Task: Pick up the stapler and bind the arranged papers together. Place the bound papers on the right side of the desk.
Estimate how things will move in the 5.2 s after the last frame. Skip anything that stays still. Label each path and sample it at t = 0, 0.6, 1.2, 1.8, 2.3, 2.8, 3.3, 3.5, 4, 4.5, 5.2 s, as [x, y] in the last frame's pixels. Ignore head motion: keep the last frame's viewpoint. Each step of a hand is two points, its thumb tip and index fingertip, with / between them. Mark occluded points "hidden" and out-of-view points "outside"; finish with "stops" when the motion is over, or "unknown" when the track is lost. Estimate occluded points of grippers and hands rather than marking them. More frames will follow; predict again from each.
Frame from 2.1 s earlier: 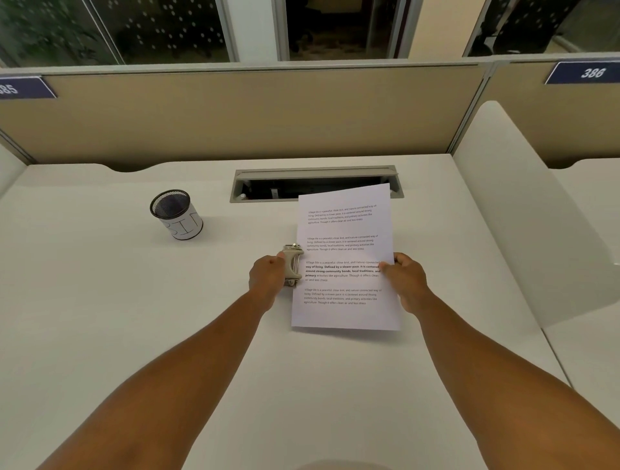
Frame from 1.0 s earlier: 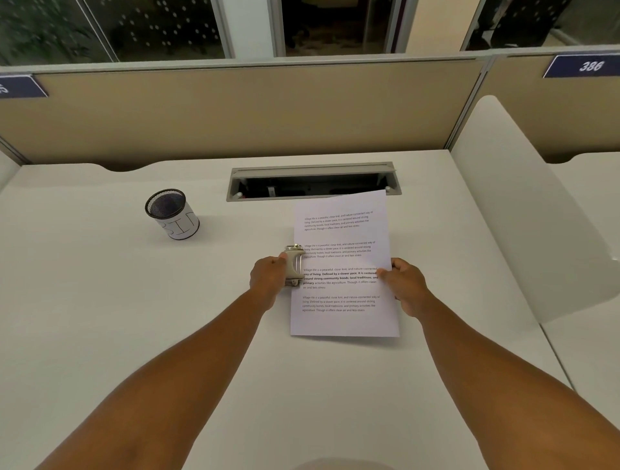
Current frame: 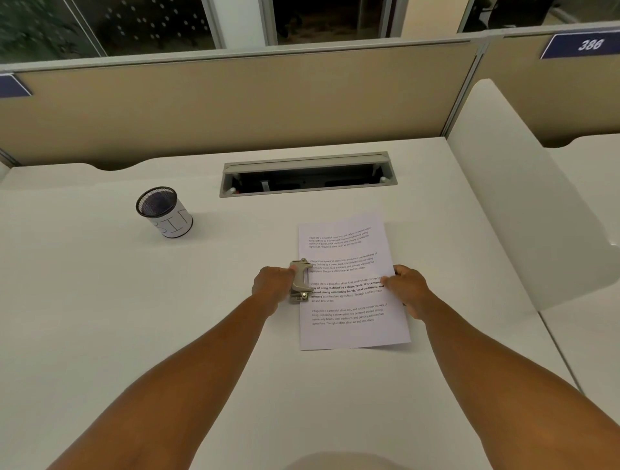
left hand: [293, 267]/[291, 281] [292, 273]/[292, 279] [298, 271]/[297, 276] [295, 273]/[288, 270] [296, 274]/[290, 269] [297, 271]/[289, 269] [297, 265]/[293, 278] [296, 273]/[288, 292] [302, 311]/[295, 323] [309, 322]/[309, 327] [333, 313]/[332, 305]
right hand: [384, 281]/[379, 275] [397, 277]/[386, 271] [354, 273]/[361, 258] [349, 280]/[353, 265] [349, 281]/[353, 265] [349, 279]/[353, 263] [347, 273]/[353, 258] [353, 277]/[361, 261] [360, 299]/[363, 284] [369, 311]/[370, 294] [382, 309]/[382, 296]

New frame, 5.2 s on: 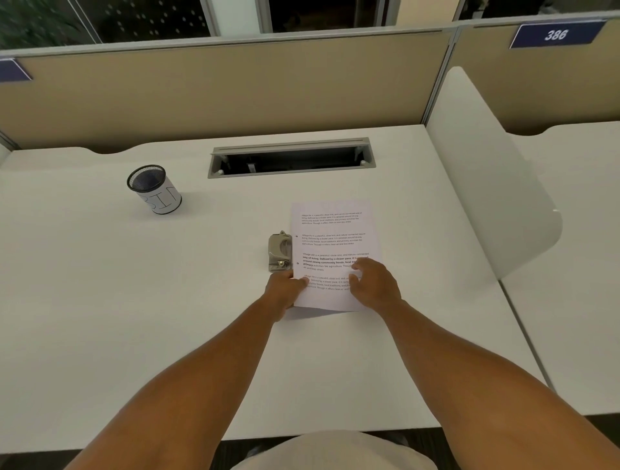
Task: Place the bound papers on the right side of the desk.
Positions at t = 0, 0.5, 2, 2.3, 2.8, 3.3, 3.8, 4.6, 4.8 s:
printed white paper sheets: [335, 254] [335, 240] [335, 224] [332, 228] [346, 223] [371, 227] [400, 217] [413, 214] [411, 216]
left hand: [307, 279]/[307, 273] [301, 269]/[301, 259] [286, 223]/[292, 227] [283, 213]/[288, 217] [306, 231]/[307, 240] [338, 232]/[338, 237] [370, 215]/[371, 219] [379, 216]/[367, 197] [379, 224]/[373, 201]
right hand: [352, 275]/[354, 265] [365, 253]/[378, 243] [383, 238]/[380, 229] [380, 239]/[378, 231] [392, 237]/[389, 228] [421, 236]/[411, 223] [451, 222]/[446, 213] [442, 210]/[450, 201] [430, 218]/[438, 211]

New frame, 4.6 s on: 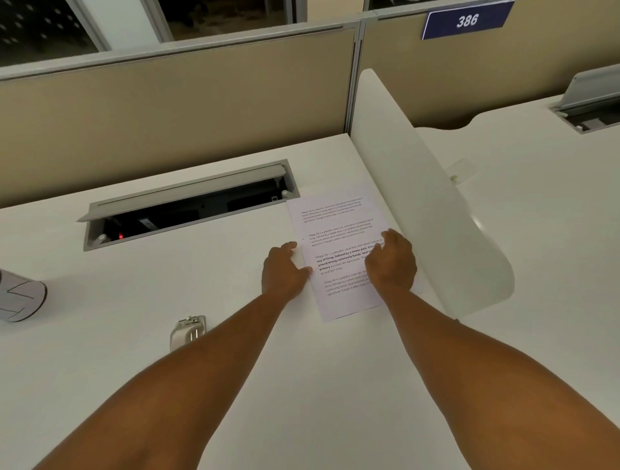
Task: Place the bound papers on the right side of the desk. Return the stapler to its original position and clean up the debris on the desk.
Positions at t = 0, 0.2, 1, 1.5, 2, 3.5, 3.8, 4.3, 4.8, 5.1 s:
printed white paper sheets: [350, 250] [350, 250] [355, 245] [359, 239] stops
grey metal hole punch (stapler): [188, 334] [188, 334] [188, 334] [193, 336] [198, 338] [82, 356] [46, 377] [33, 388] [23, 393] [23, 393]
left hand: [310, 267]/[293, 243] [311, 277]/[301, 246] [303, 271]/[290, 243] [228, 289]/[215, 269] [172, 330]/[173, 337] [47, 360]/[60, 373] [15, 379]/[26, 392] [7, 381]/[15, 389] [102, 341]/[100, 337] [162, 348]/[166, 344]
right hand: [380, 248]/[387, 234] [369, 258]/[377, 244] [349, 259]/[354, 245] [281, 278]/[290, 260] [236, 319]/[245, 298] [199, 348]/[203, 327] [202, 344]/[203, 324] [205, 335]/[210, 317] [201, 327]/[201, 319] [195, 323]/[199, 318]

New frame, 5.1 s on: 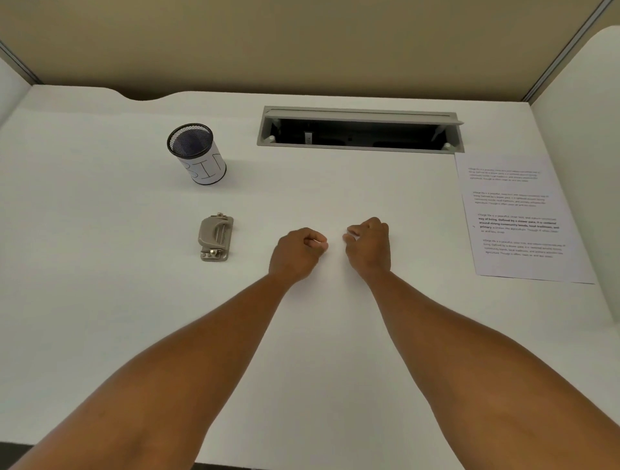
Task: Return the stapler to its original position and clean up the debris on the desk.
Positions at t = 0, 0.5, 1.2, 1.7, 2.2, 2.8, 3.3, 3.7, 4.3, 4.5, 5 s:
tiny white paper scrap: [346, 235] [346, 235] [351, 242] [352, 247] [354, 247] [321, 204] [253, 158] [210, 130] [192, 136] [194, 136] hidden
tiny white paper scrap: hidden [345, 267] [351, 269] [348, 267] [333, 251] [299, 206] [236, 158] [200, 130] [188, 138] [190, 138] hidden
left hand: [322, 243]/[325, 242] [345, 269]/[343, 263] [349, 266]/[346, 266] [337, 267]/[342, 268] [318, 254]/[324, 252] [283, 214]/[291, 209] [221, 169]/[231, 166] [186, 129]/[191, 134] [184, 138]/[186, 142] [190, 140]/[186, 142] [186, 129]/[184, 124]
right hand: [350, 234]/[350, 232] [359, 240]/[353, 238] [361, 247]/[354, 250] [362, 250]/[356, 254] [362, 250]/[357, 253] [331, 208]/[323, 209] [261, 159]/[256, 165] [216, 128]/[212, 133] [194, 134]/[193, 137] [198, 134]/[195, 137] [201, 130]/[200, 127]

